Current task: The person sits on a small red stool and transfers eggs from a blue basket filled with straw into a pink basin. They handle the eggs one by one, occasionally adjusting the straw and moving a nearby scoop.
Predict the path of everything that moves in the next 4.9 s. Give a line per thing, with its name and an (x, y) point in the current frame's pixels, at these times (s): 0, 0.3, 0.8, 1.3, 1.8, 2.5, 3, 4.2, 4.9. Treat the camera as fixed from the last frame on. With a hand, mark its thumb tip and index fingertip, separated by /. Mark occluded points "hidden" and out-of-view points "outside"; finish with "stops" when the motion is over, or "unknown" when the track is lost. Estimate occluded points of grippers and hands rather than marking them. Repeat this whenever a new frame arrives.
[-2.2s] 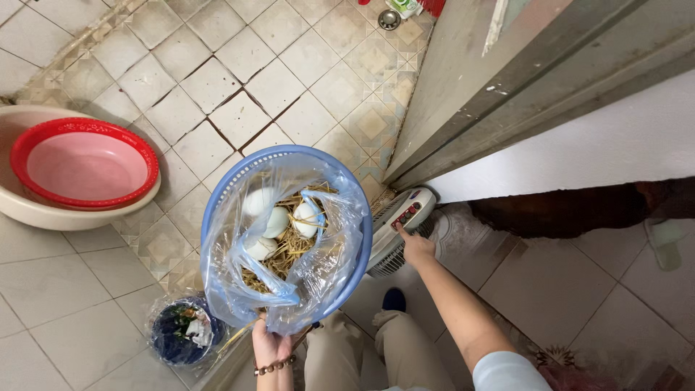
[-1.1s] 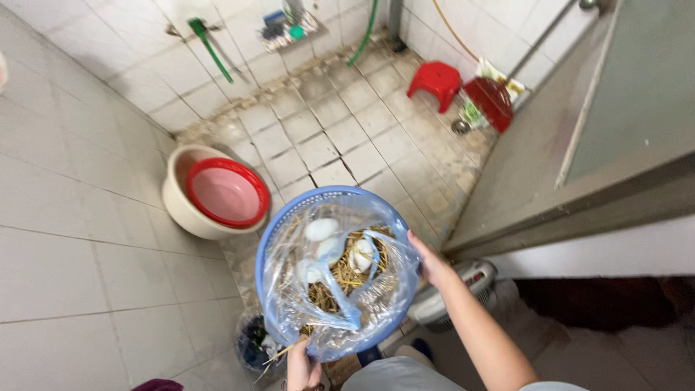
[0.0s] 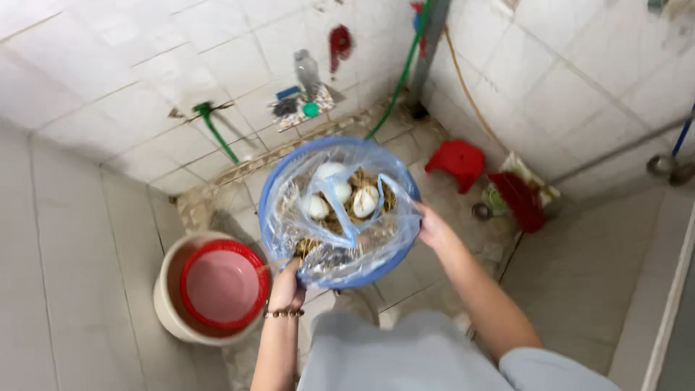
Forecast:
blue basket with bagged straw and eggs: (340, 212) (352, 222) (373, 211) (393, 197) (409, 187) (450, 239) (419, 361) (274, 259) (263, 294)
left hand: (300, 265)/(304, 254) (317, 265)/(321, 256) (335, 237)/(338, 235) (354, 207)/(359, 203) (369, 190)/(373, 187) (416, 207)/(425, 208) (439, 300)/(445, 308) (296, 288)/(294, 288) (277, 323)/(277, 324)
right hand: (411, 205)/(403, 201) (413, 226)/(413, 217) (421, 231)/(425, 219) (430, 230)/(441, 220) (435, 233)/(453, 225) (443, 300)/(460, 300) (360, 373)/(369, 388) (282, 221)/(278, 225) (274, 262)/(271, 263)

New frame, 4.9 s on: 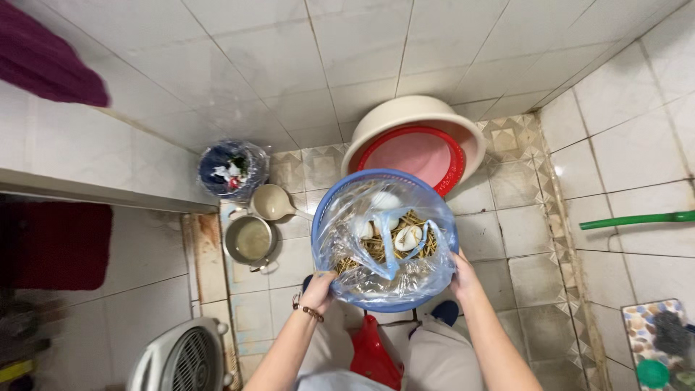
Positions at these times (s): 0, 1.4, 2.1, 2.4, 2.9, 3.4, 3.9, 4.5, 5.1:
blue basket with bagged straw and eggs: (384, 240) (394, 249) (357, 243) (351, 239) stops
pink basin with red rim: (410, 157) (410, 157) (410, 157) (410, 157) (410, 157) (410, 157) (406, 155) (420, 158) (424, 168)
large beige basin: (413, 143) (413, 143) (413, 143) (413, 143) (413, 143) (413, 143) (413, 143) (416, 141) (429, 139)
left hand: (336, 275)/(336, 277) (365, 267)/(367, 263) (346, 270)/(341, 269) (362, 259)/(368, 254) (385, 260)/(389, 256) (366, 235)/(366, 222) (359, 175)/(345, 159) (393, 190)/(383, 184) (361, 248)/(364, 245)
right hand: (447, 252)/(443, 239) (426, 253)/(429, 253) (393, 246)/(395, 240) (414, 235)/(404, 230) (482, 261)/(467, 252) (436, 218)/(429, 215) (441, 218)/(436, 217) (445, 220)/(441, 217) (429, 227)/(425, 222)

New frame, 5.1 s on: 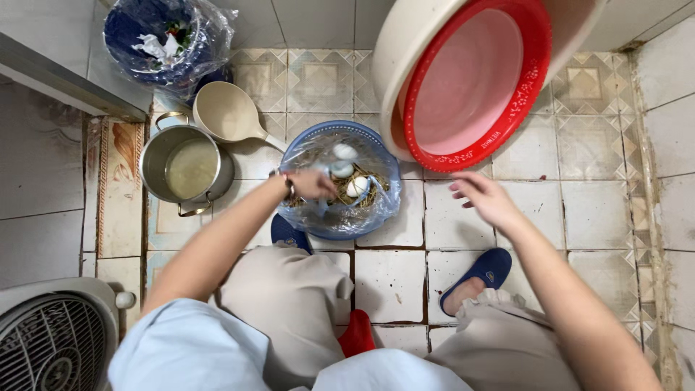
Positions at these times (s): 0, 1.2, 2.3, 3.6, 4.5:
cream plastic water scoop: (230, 114) (242, 123) (248, 118) (305, 66) (368, 25)
left hand: (335, 198)/(340, 196) (280, 136)/(281, 148) (296, 140)/(293, 144) (292, 120)/(290, 111) (327, 112)/(335, 111)
right hand: (459, 182)/(451, 176) (318, 175)/(318, 168) (321, 163)/(318, 159) (349, 163)/(344, 160) (520, 189)/(507, 180)

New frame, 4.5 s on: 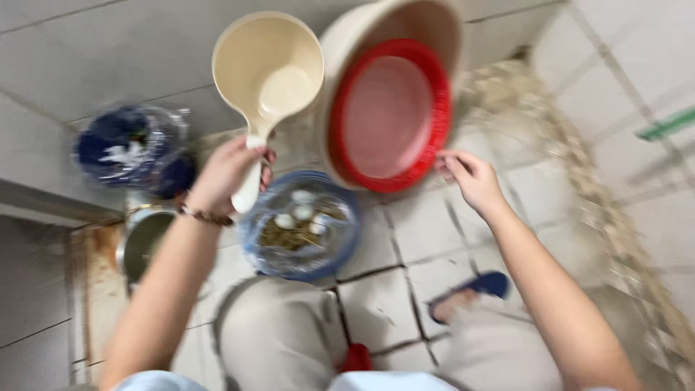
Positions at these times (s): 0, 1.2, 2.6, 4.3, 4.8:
cream plastic water scoop: (267, 78) (544, 160) (577, 170) (532, 182) (576, 188)
left hand: (261, 147)/(269, 146) (526, 181)/(520, 188) (544, 200)/(544, 200) (488, 184)/(492, 182) (539, 180)/(533, 182)
right hand: (450, 161)/(439, 158) outside outside outside unknown

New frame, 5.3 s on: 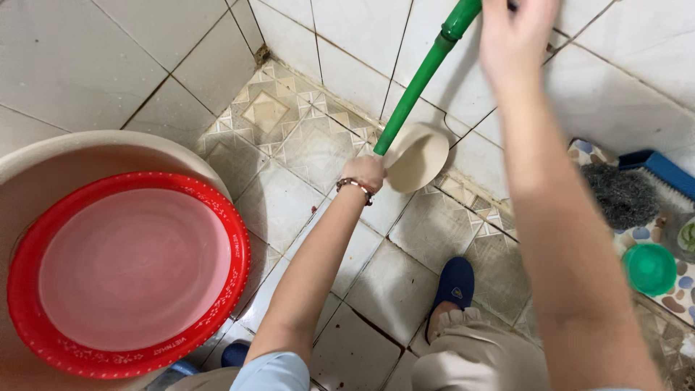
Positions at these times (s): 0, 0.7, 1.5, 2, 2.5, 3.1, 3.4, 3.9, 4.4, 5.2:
pink basin with red rim: (129, 275) (129, 275) (129, 275) (129, 275) (129, 275) (129, 275) (129, 275) (129, 275) (141, 281) (188, 220)
large beige basin: (109, 258) (109, 258) (109, 258) (109, 258) (109, 258) (109, 258) (109, 258) (109, 258) (99, 289) (106, 264)
cream plastic water scoop: (414, 159) (359, 171) (372, 180) (376, 156) (359, 174) (345, 161) (328, 149) (342, 153) (321, 189) (241, 222)
left hand: (381, 171)/(374, 173) (342, 222)/(346, 234) (354, 222)/(359, 233) (348, 209)/(350, 222) (352, 221)/(349, 220) (330, 215)/(327, 200) (330, 205)/(324, 195) (350, 212)/(348, 206) (174, 284)/(155, 276) (211, 352)/(197, 346)
right hand: (501, 4)/outside (401, 102)/(410, 99) (402, 94)/(409, 92) unknown

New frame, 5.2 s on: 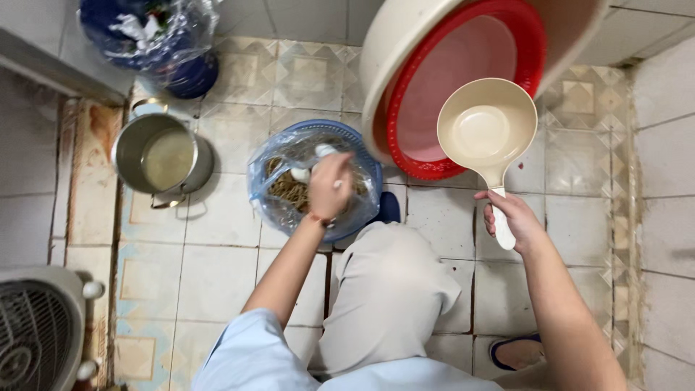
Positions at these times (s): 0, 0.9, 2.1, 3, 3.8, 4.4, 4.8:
pink basin with red rim: (462, 81) (450, 83) (474, 107) (466, 99) (472, 64) (452, 75) (452, 75)
cream plastic water scoop: (488, 130) (558, 174) (506, 145) (512, 147) (517, 147) (433, 113) (337, 100)
left hand: (342, 172)/(344, 157) (385, 113)/(376, 99) (364, 160)/(360, 150) (394, 142)/(389, 131) (426, 77)/(418, 38) (239, 162)/(231, 141) (125, 171)/(119, 149)
right hand: (491, 193)/(478, 198) (535, 229)/(515, 228) (507, 205)/(489, 208) (502, 202)/(487, 205) (511, 210)/(492, 209) (458, 182)/(444, 186) (373, 164)/(359, 175)

